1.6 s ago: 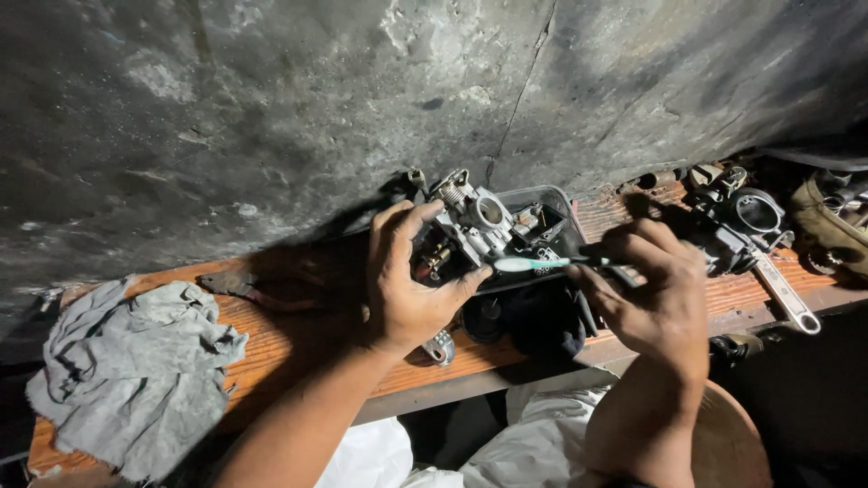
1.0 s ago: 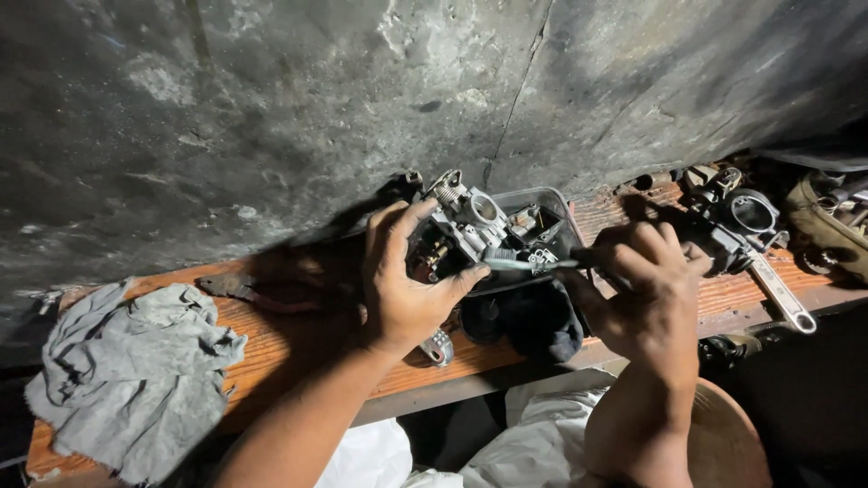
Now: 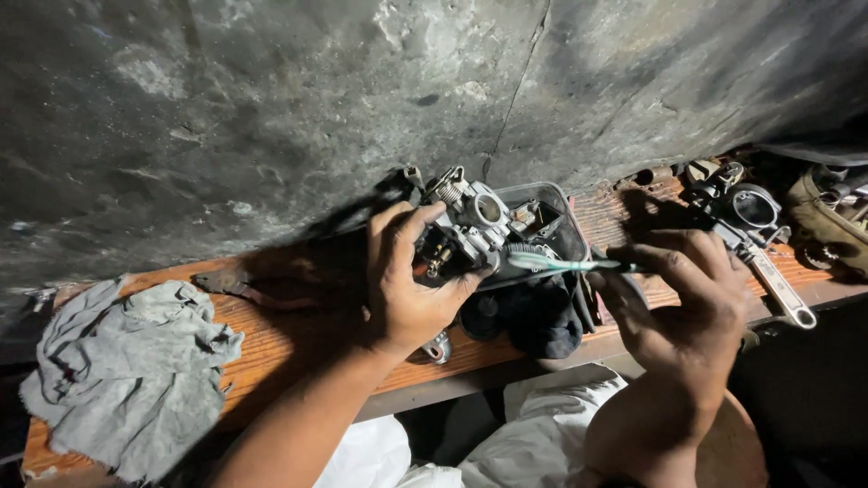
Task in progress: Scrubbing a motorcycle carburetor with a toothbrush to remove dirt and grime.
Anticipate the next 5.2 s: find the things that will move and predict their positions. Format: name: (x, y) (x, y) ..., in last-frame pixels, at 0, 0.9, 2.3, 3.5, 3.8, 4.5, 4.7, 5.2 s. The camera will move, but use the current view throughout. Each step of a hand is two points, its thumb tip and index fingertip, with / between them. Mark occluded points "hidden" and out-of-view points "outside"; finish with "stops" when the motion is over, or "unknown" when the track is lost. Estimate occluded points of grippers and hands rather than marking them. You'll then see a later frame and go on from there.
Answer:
silver carburetor body: (462, 224) (461, 222) (479, 239) (485, 259) (483, 264) (450, 218) (453, 219) (461, 225)
green and white toothbrush: (575, 266) (547, 259) (545, 197) (556, 215) (553, 223) (535, 239) (528, 244) (603, 225)
left hand: (481, 262)/(437, 209) (482, 260)/(432, 221) (493, 293)/(448, 253) (470, 293)/(484, 219) (463, 291)/(479, 235) (460, 255)/(421, 198) (466, 255)/(426, 202) (472, 265)/(436, 209)
right hand: (591, 267)/(613, 252) (550, 264)/(566, 253) (534, 219)/(519, 227) (528, 236)/(516, 219) (523, 242)/(514, 223) (554, 256)/(560, 243) (539, 266)/(541, 255) (615, 231)/(618, 218)

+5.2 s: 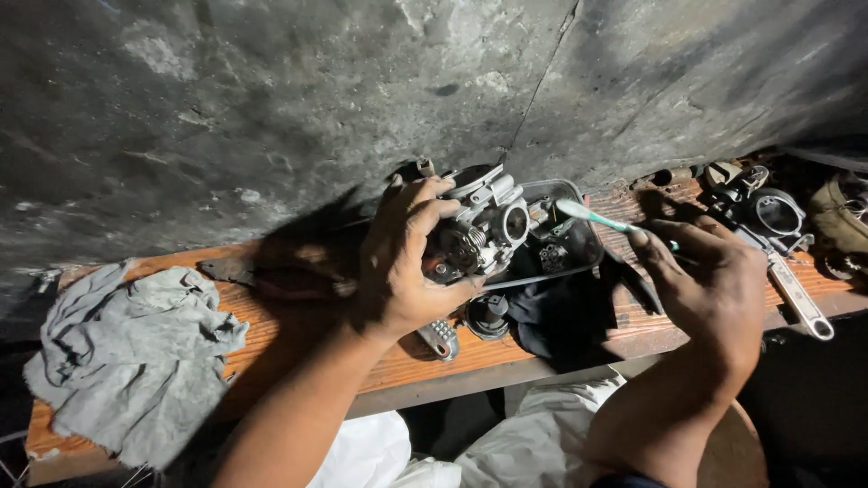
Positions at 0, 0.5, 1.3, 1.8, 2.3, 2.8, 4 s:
silver carburetor body: (477, 222) (484, 228) (493, 233) (491, 234) (484, 228) stops
green and white toothbrush: (623, 226) (552, 266) (568, 269) (581, 262) (571, 254) (563, 257) (591, 246)
left hand: (486, 264)/(452, 205) (491, 264)/(465, 211) (496, 266)/(482, 225) (496, 264)/(478, 221) (488, 262)/(468, 215) (491, 262)/(466, 213) (496, 272)/(454, 208)
right hand: (636, 233)/(639, 220) (561, 275)/(579, 254) (591, 268)/(606, 262) (599, 258)/(612, 258) (590, 250)/(598, 249) (573, 261)/(585, 256) (604, 243)/(611, 245)

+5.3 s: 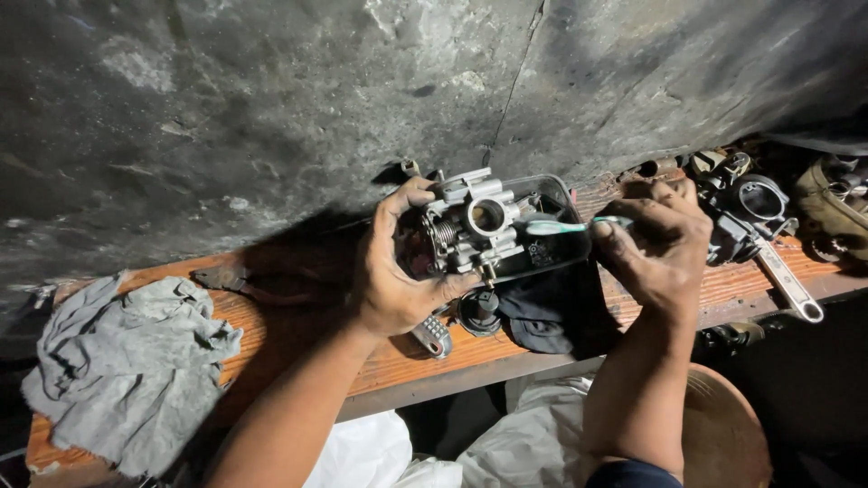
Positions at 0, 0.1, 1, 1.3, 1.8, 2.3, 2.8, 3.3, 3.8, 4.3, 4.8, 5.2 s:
silver carburetor body: (464, 226) (465, 225) (456, 225) (444, 232) (433, 230) (451, 236) stops
green and white toothbrush: (586, 226) (594, 227) (599, 224) (556, 232) (531, 239) (545, 258) (578, 244) (536, 245) (561, 248) (566, 244) (578, 228) (634, 215)
left hand: (473, 276)/(424, 198) (475, 276)/(428, 196) (473, 271)/(421, 200) (473, 265)/(422, 204) (456, 260)/(410, 202) (474, 275)/(428, 207) stops
right hand: (591, 227)/(602, 218) (608, 224)/(611, 206) (605, 219)/(611, 212) (569, 237)/(586, 223) (541, 238)/(556, 233) (566, 265)/(582, 243) (594, 247)/(619, 235) (551, 243)/(560, 239) (570, 248)/(592, 237) (572, 246)/(596, 242) (587, 229)/(614, 226) (651, 221)/(680, 202)

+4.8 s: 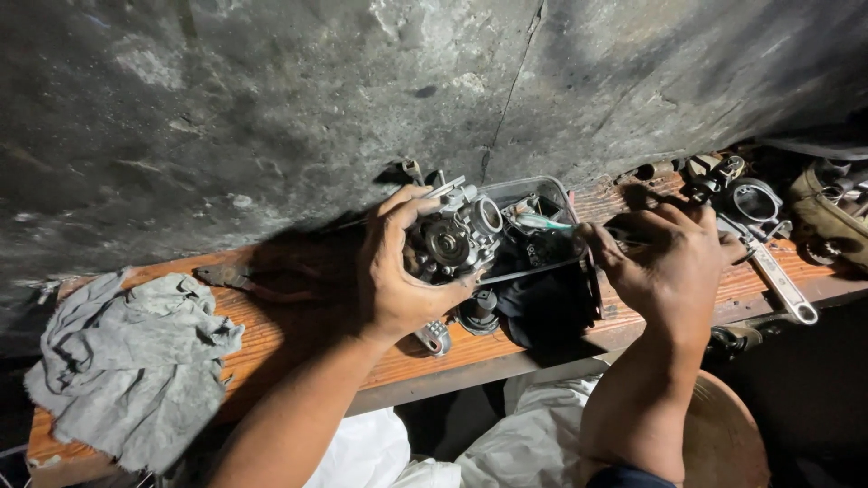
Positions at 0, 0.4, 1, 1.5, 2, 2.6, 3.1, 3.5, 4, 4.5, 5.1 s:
green and white toothbrush: (575, 228) (631, 215) (657, 214) (637, 260) (695, 234) (534, 232) (528, 231) (603, 218) (525, 248) (577, 241) (581, 227)
left hand: (477, 267)/(433, 206) (475, 267)/(427, 203) (477, 264)/(424, 201) (475, 265)/(427, 203) (472, 265)/(427, 202) (462, 260)/(420, 199) (460, 260)/(416, 202) (472, 261)/(419, 199) (475, 270)/(429, 204) (485, 272)/(440, 205) (476, 274)/(430, 200)
right hand: (584, 228)/(610, 225) (647, 221)/(676, 203) (660, 214)/(708, 267) (646, 256)/(687, 260) (712, 238)/(753, 286) (554, 250)/(568, 227) (552, 249)/(561, 230) (623, 221)/(634, 201) (545, 251)/(557, 227) (596, 240)/(608, 221) (587, 228)/(597, 222)

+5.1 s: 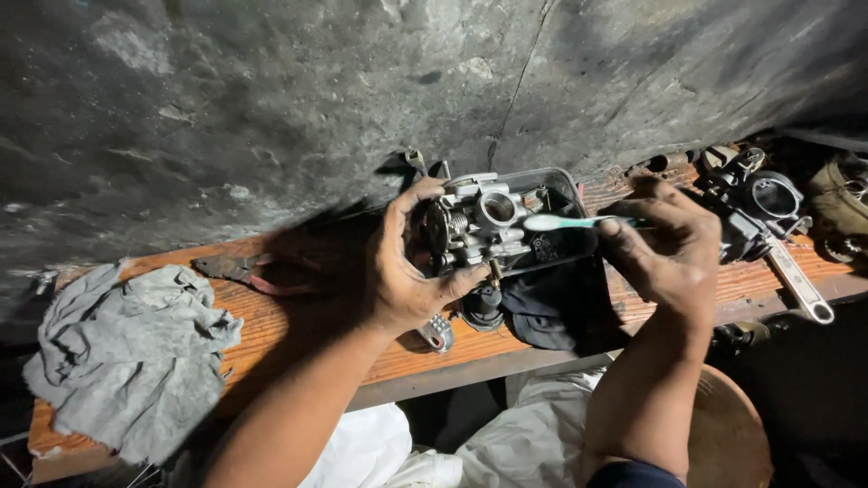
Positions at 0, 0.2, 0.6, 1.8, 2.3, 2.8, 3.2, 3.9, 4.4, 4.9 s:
silver carburetor body: (472, 222) (471, 222) (460, 216) (464, 218) (441, 207) (449, 207) (449, 207) (456, 207) (451, 207) (463, 209)
green and white toothbrush: (591, 221) (607, 221) (568, 230) (577, 221) (515, 245) (554, 242) (544, 249) (547, 218) (603, 218) (549, 232)
left hand: (482, 271)/(434, 192) (480, 271)/(431, 190) (468, 264)/(421, 184) (489, 270)/(431, 199) (460, 243)/(406, 208) (471, 248)/(412, 201) (476, 245)/(412, 201) (461, 240)/(431, 211) (453, 241)/(430, 206) (457, 243)/(452, 214)
right hand: (598, 222)/(609, 216) (614, 222)/(628, 218) (581, 232)/(589, 226) (596, 224)/(607, 209) (538, 253)/(544, 251) (580, 245)/(588, 250) (567, 255)/(586, 272) (548, 246)/(563, 233) (624, 219)/(647, 208) (570, 231)/(596, 224)

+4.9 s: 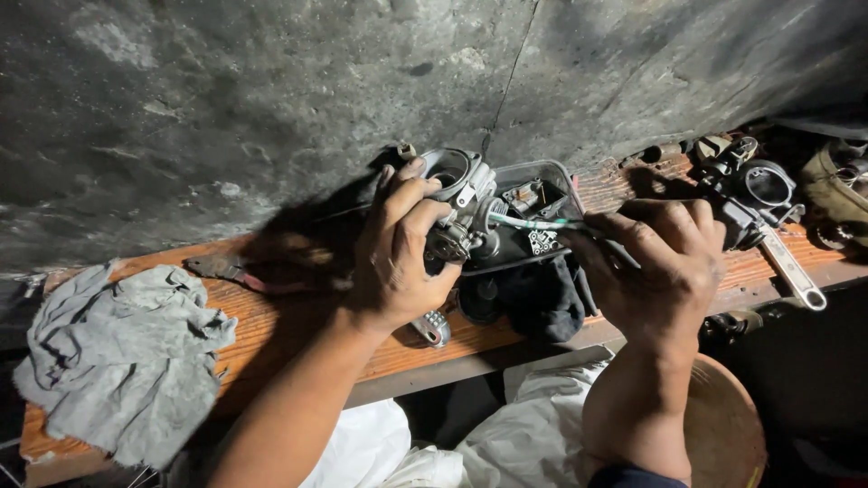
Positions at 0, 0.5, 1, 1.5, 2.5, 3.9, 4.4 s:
silver carburetor body: (456, 203) (455, 201) (457, 196) (459, 203) (463, 200) (472, 229) (451, 204)
green and white toothbrush: (542, 225) (551, 233) (624, 224) (559, 220) (558, 207) (562, 235) (542, 235)
left hand: (450, 237)/(445, 208) (444, 235)/(451, 217) (435, 231)/(454, 220) (450, 239)/(460, 224) (458, 228)/(455, 214) (463, 264)/(457, 208) (455, 239)/(443, 215)
right hand: (563, 224)/(589, 216) (568, 240)/(587, 240) (640, 226)/(661, 218) (586, 221)/(601, 213) (579, 221)/(601, 211) (594, 239)/(609, 216) (576, 233)/(577, 251)

